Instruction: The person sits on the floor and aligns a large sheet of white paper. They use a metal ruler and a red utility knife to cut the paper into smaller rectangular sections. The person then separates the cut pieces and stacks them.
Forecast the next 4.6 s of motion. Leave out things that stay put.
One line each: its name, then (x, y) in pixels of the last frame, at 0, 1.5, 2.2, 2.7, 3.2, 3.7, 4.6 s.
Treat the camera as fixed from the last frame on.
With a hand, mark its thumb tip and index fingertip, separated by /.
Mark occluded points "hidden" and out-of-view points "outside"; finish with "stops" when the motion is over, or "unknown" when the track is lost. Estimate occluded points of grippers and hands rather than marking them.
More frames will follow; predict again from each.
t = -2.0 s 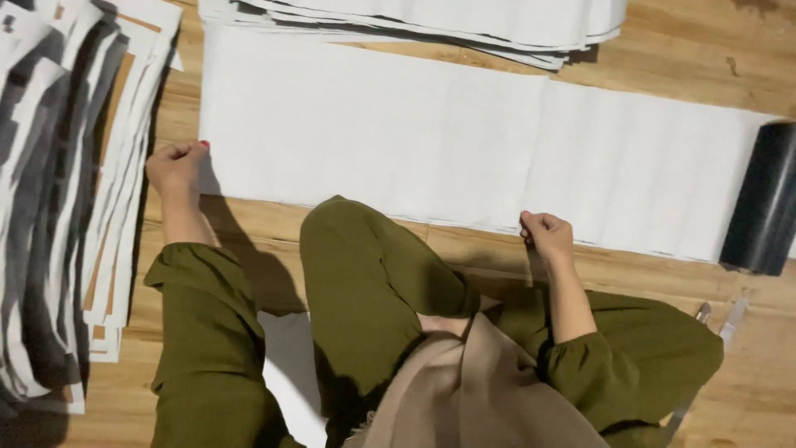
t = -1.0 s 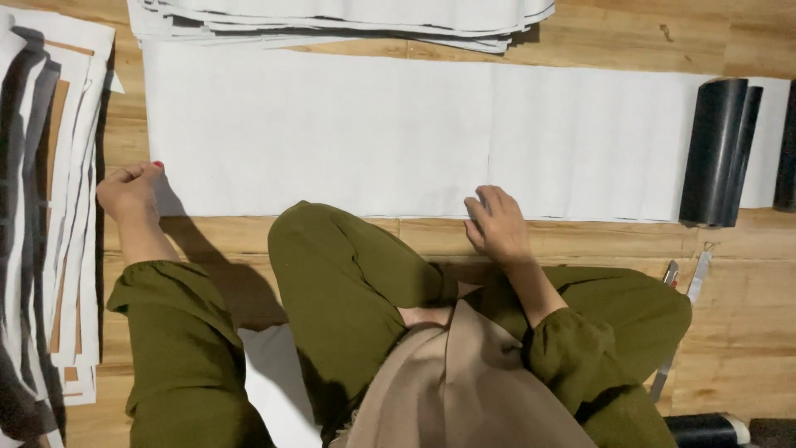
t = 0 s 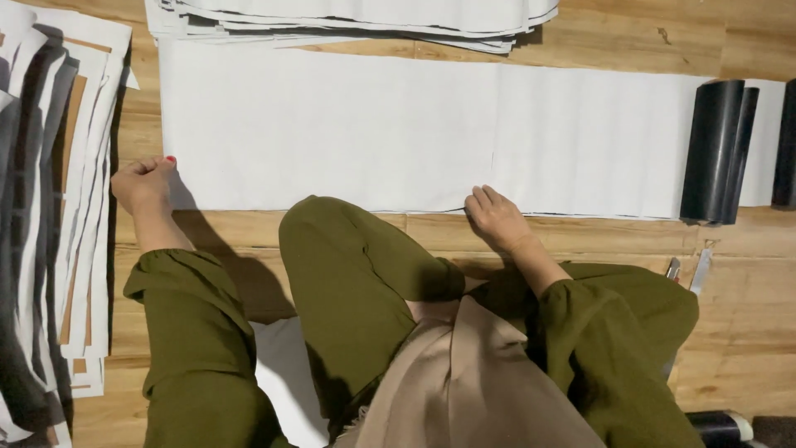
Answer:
metal ruler: (690, 311) (690, 311) (690, 311) (690, 311) (690, 311) (690, 311) (673, 318)
left hand: (171, 164)/(162, 167) (169, 168)/(156, 170) (166, 166)/(156, 167) (166, 155)/(154, 161) (165, 165)/(151, 165) (446, 173)/(471, 133) (472, 190)/(490, 125)
right hand: (477, 202)/(475, 204) (454, 202)/(463, 168) (453, 202)/(463, 167) (453, 201)/(462, 165) (452, 203)/(461, 167) (458, 207)/(464, 175) (676, 328)/(688, 340)

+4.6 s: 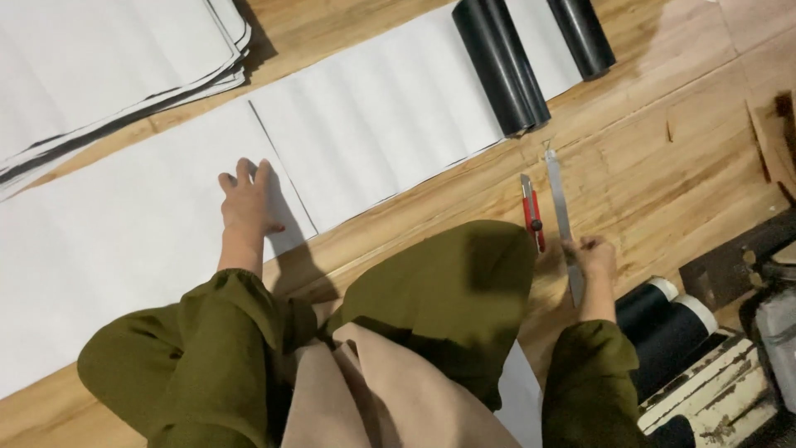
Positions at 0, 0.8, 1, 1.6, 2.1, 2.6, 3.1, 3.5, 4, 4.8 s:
metal ruler: (563, 228) (602, 200) (583, 61) (284, 175) (274, 179) stops
right hand: (567, 238)/(584, 241) (596, 227)/(619, 225) (563, 132)/(582, 124) (322, 196)/(324, 186) (304, 246)/(317, 226) (309, 264)/(322, 245) (309, 269)/(329, 261) stops

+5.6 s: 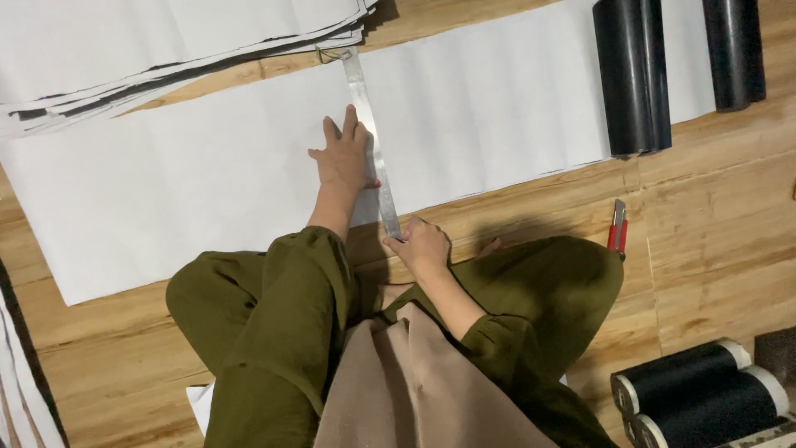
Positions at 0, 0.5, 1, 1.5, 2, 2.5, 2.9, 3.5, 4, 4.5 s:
red utility knife: (618, 231) (618, 231) (618, 231) (618, 231) (618, 231) (618, 231) (618, 231) (622, 233) (500, 164) (381, 102)
left hand: (375, 187)/(360, 128) (373, 186)/(359, 122) (375, 189)/(359, 116) (376, 189)/(358, 113) (377, 189)/(358, 114) (379, 189)/(359, 113) (381, 190)/(359, 114) (372, 188)/(358, 114) (360, 176)/(356, 102) (348, 166)/(358, 98)
right hand: (385, 243)/(406, 243) (385, 243)/(406, 243) (390, 242)/(406, 243) (389, 243)/(407, 242) (387, 244)/(406, 243) (390, 242)/(407, 240) (529, 204)/(540, 204) (605, 249)/(624, 255) (511, 152)/(505, 153) (383, 131)/(384, 90)

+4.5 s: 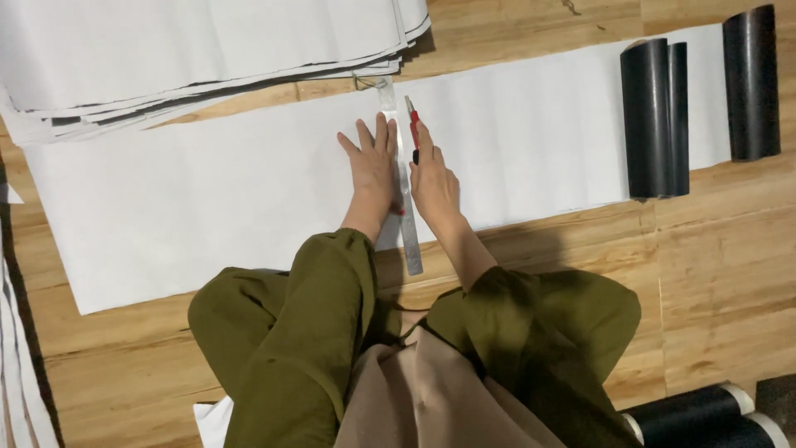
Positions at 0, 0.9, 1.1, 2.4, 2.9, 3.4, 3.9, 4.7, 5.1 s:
red utility knife: (415, 133) (402, 108) (400, 106) (401, 127) (401, 129) (400, 122) (401, 135) (407, 158) (414, 195)
left hand: (374, 190)/(390, 125) (383, 193)/(387, 127) (386, 194)/(388, 124) (387, 170)/(386, 123) (382, 174)/(385, 122) (385, 173)/(386, 122) (379, 179)/(386, 122) (372, 180)/(386, 120) (387, 175)/(388, 117)
right hand: (415, 162)/(420, 123) (405, 143)/(404, 104) (409, 141)/(403, 104) (405, 161)/(402, 118) (403, 161)/(404, 118) (405, 159)/(401, 116) (407, 171)/(403, 126) (411, 196)/(407, 155) (416, 232)/(413, 187)

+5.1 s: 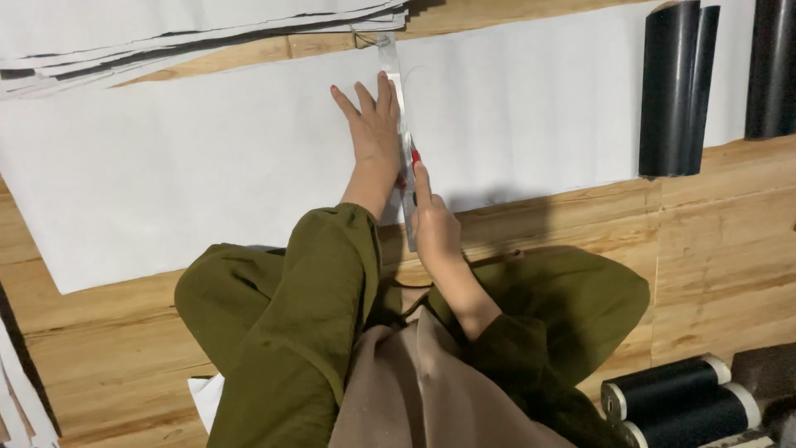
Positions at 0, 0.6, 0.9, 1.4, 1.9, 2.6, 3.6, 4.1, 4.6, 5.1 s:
red utility knife: (418, 172) (430, 240) (431, 247) (435, 255) (418, 87) (415, 87) (407, 78) (411, 110) (430, 231) (447, 245)
left hand: (389, 148)/(391, 84) (393, 156)/(393, 82) (404, 185)/(393, 83) (398, 165)/(392, 83) (394, 168)/(389, 83) (370, 164)/(386, 91) (380, 153)/(391, 86) (390, 171)/(390, 85) (378, 146)/(391, 81) (375, 150)/(390, 82)
right hand: (420, 212)/(417, 164) (436, 281)/(434, 238) (440, 289)/(435, 245) (443, 299)/(441, 253) (420, 124)/(422, 75) (412, 120)/(420, 76) (414, 120)/(409, 71) (423, 153)/(414, 102) (443, 270)/(432, 225) (459, 283)/(452, 237)

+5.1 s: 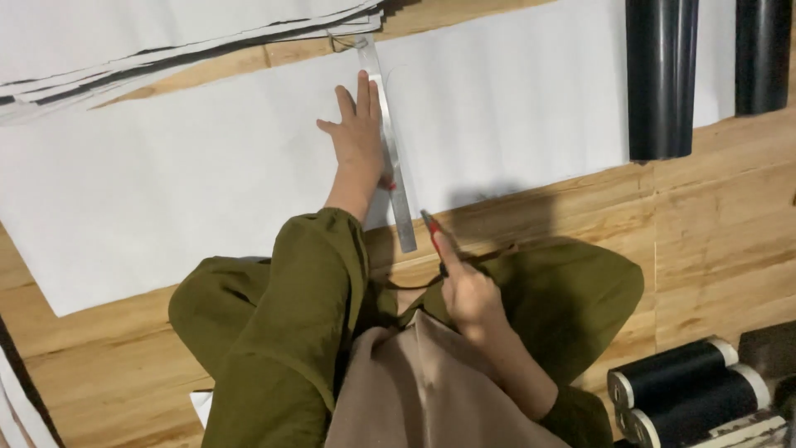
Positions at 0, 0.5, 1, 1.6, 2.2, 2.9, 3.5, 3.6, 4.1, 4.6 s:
red utility knife: (437, 239) (391, 75) (389, 83) (426, 245) (405, 106) (383, 74) (423, 234) (424, 238) (421, 170) (388, 67)
left hand: (360, 147)/(369, 78) (383, 173)/(368, 80) (384, 177)/(369, 80) (364, 140)/(370, 78) (358, 167)/(372, 83) (365, 169)/(367, 85) (366, 142)/(370, 79) (364, 140)/(370, 80) (370, 153)/(368, 80) (388, 183)/(369, 80)
right hand: (451, 276)/(441, 230) (393, 111)/(394, 63) (405, 127)/(390, 76) (437, 282)/(428, 240) (418, 148)/(408, 96) (395, 114)/(384, 65) (434, 272)/(425, 228) (435, 278)/(426, 236) (441, 210)/(427, 161) (407, 110)/(389, 56)

